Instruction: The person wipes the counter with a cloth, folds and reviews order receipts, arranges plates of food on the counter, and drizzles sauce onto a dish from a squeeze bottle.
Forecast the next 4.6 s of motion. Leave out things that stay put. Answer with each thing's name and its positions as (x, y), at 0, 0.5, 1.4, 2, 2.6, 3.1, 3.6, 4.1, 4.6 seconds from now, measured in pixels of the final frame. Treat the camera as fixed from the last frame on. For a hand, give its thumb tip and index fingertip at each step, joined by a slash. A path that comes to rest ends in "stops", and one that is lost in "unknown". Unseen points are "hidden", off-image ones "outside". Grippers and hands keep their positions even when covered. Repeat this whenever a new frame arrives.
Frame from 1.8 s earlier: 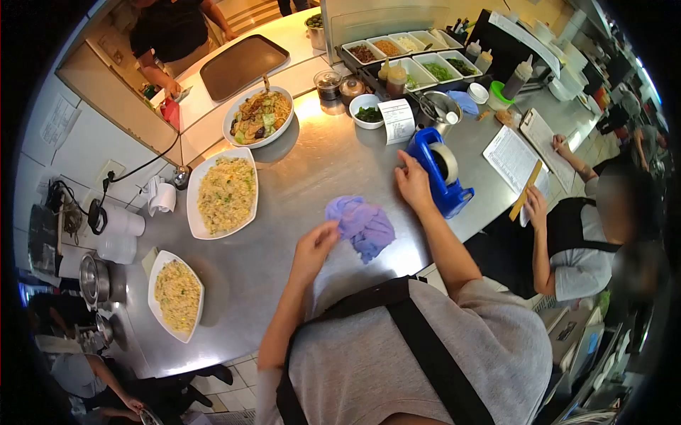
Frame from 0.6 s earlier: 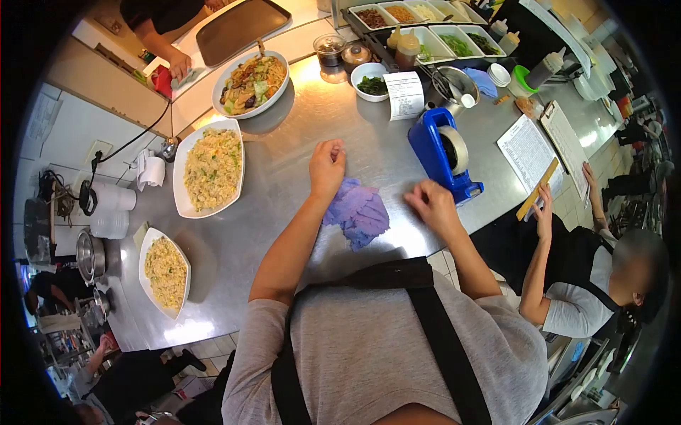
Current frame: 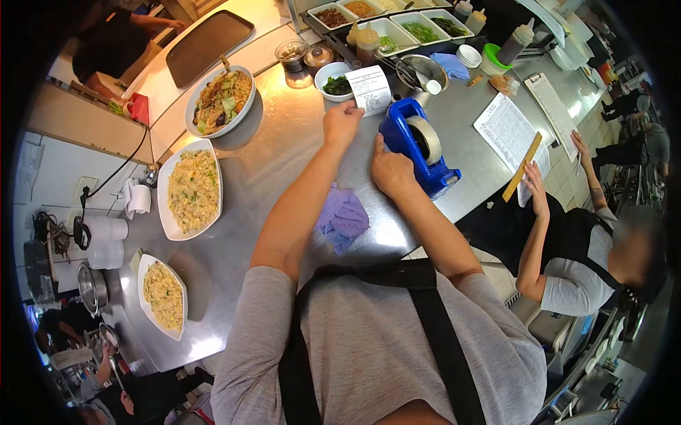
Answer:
white order receipt: (369, 90) (366, 98) (348, 67) (424, 177) (425, 179) (429, 174) (412, 209) (407, 217) (406, 217)
blue tape dispenser: (419, 147) (419, 147) (403, 127) (390, 114) stops
left hand: (362, 111)/(355, 104) (354, 93)/(357, 93) (325, 56)/(334, 46) (418, 183)/(420, 173) (412, 181)/(410, 164) (414, 159)/(429, 145) (368, 198)/(368, 179) (392, 205)/(396, 187) (395, 221)/(392, 196)
right hand: (382, 160)/(384, 134) (443, 219)/(449, 216) (414, 171)/(432, 144) (438, 159)/(432, 160) (429, 156)/(427, 154) (429, 154)/(426, 152) (409, 186)/(409, 184) (402, 188)/(409, 178) (414, 223)/(412, 216)

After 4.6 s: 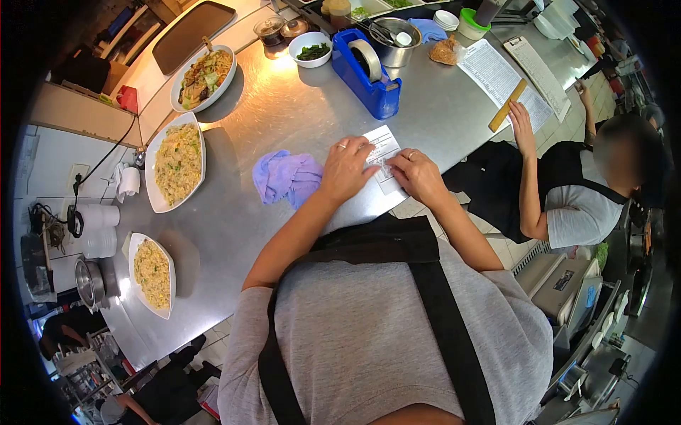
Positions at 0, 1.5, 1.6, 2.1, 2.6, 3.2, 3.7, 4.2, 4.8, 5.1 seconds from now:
purple cloth: (286, 176) (286, 176) (286, 176) (262, 203) (277, 202) (277, 202) (277, 202) (277, 202) (288, 219) (313, 212)
white plate of fried rice: (177, 163) (177, 163) (177, 163) (177, 163) (177, 163) (175, 164) (152, 143) (149, 116) stops
white plate of fried rice: (152, 274) (152, 274) (152, 274) (152, 274) (152, 274) (152, 274) (152, 274) (152, 274) (154, 261) (163, 207)
white bowl of stir-fried noodles: (204, 79) (204, 79) (204, 79) (204, 79) (204, 79) (196, 82) (196, 78) (190, 73) (132, 121) (132, 121)
left hand: (376, 170)/(371, 144) (382, 190)/(370, 150) (382, 189)/(368, 150) (308, 209)/(287, 185) (213, 217)/(214, 212) (186, 187)/(191, 180) (162, 159)/(170, 150) (138, 208)/(126, 202) (162, 300)/(154, 292) (155, 250)/(150, 238)
right hand: (396, 170)/(393, 163) (444, 166)/(440, 163) (452, 160)/(449, 149) (331, 174)/(323, 164) (246, 139)/(243, 131) (218, 82)/(227, 83) (226, 75)/(231, 79) (229, 63)/(228, 71) (243, 234)/(235, 225) (279, 223)/(263, 208)

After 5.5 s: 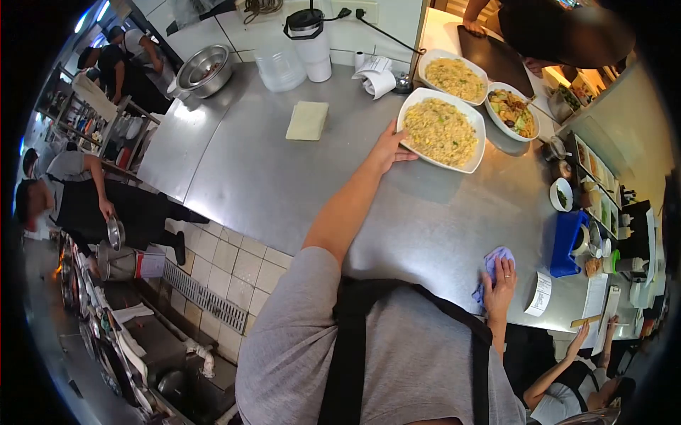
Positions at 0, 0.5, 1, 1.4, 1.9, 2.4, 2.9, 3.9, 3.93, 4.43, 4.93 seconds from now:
purple cloth: (496, 271) (505, 175) (419, 180) (286, 288) (362, 168) (234, 189) (216, 133) (197, 121) (194, 119) (150, 202) (204, 111)
folded pale yellow cloth: (308, 121) (308, 121) (308, 121) (308, 121) (308, 121) (308, 121) (308, 121) (199, 135) (196, 134) hidden hidden
left hand: (403, 132)/(399, 123) (266, 175)/(270, 170) (308, 352)/(309, 353) (322, 343)/(320, 339) (296, 350)/(296, 349) (266, 342)/(267, 339) (247, 338)/(249, 336) (212, 301)/(214, 300) stops
right hand: (488, 275)/(498, 260) (500, 167)/(505, 155) (412, 180)/(412, 162) (289, 291)/(285, 297) (356, 176)/(357, 163) (234, 202)/(230, 186) (214, 138)/(213, 127) (197, 135)/(194, 121) (195, 133)/(191, 119) (154, 205)/(149, 207) (207, 120)/(207, 114)

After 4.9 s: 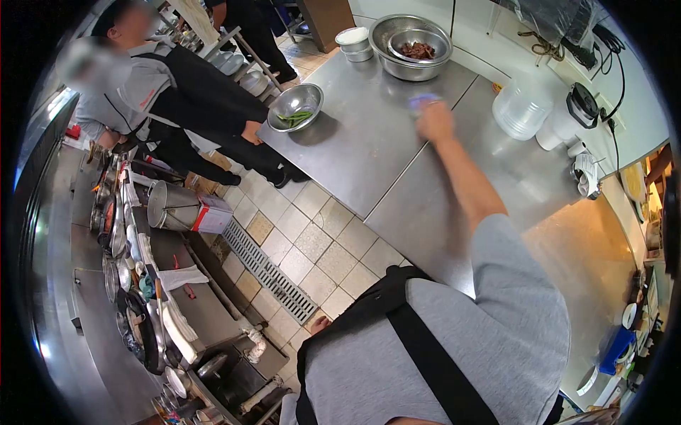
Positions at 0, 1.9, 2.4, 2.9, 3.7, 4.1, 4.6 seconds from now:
purple cloth: (424, 105) (570, 168) stops
white tumbler with black lid: (567, 118) (567, 118) (569, 120) (569, 127) (494, 65) (518, 74) (517, 72)
right hand: (422, 118)/(421, 108) (554, 172)/(566, 164) (564, 120)/(589, 119) (562, 128)/(587, 123) (487, 69)/(515, 56) (508, 69)/(541, 66) (525, 122)/(539, 110)

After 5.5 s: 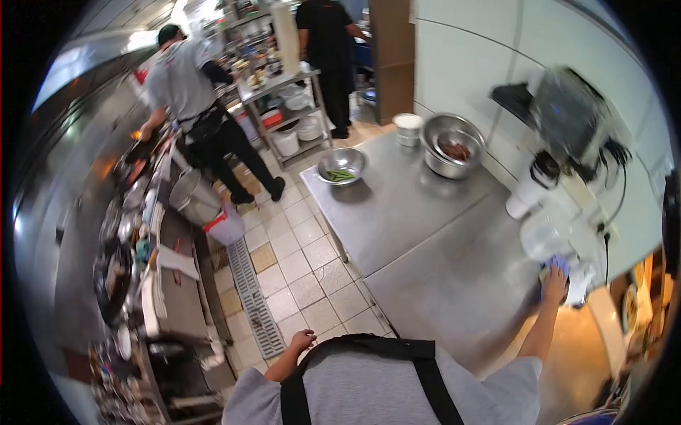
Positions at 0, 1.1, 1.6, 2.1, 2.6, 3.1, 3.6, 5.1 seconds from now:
left hand: (316, 337)/(314, 332) (280, 333)/(281, 332) (249, 286)/(250, 285) (256, 311)/(258, 312) (248, 287)/(249, 286) (251, 282)/(251, 282) (251, 275)/(252, 275) (269, 203)/(270, 204)
right hand: (549, 277)/(554, 266) (326, 244)/(333, 247) (265, 223)/(271, 223) (272, 236)/(278, 234) (272, 228)/(276, 226) (273, 205)/(276, 203) (280, 212)/(284, 209) (278, 160)/(282, 161)

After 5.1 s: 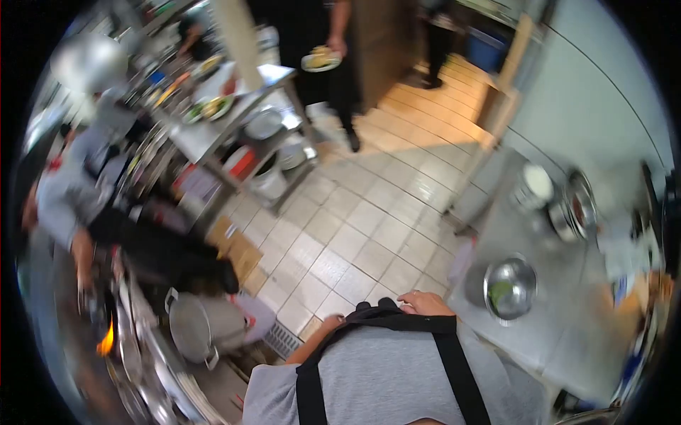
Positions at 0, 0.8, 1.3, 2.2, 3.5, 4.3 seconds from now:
small white dish of chicken and greens: (321, 60) (321, 60) (321, 60) (321, 60) (604, 317) (617, 367)
small white dish of chicken and greens: (217, 107) (217, 107) (217, 107) (217, 107) (569, 333) (607, 363)
left hand: (342, 315)/(340, 312) (400, 331)/(398, 325) (396, 398)/(391, 391) (444, 420)/(443, 414) (573, 328)/(569, 320) (600, 376)/(601, 365)
right hand: (402, 309)/(401, 301) (507, 361)/(499, 356) (504, 341)/(503, 323) (560, 411)/(558, 407) (606, 328)/(604, 320) (620, 375)/(619, 368)

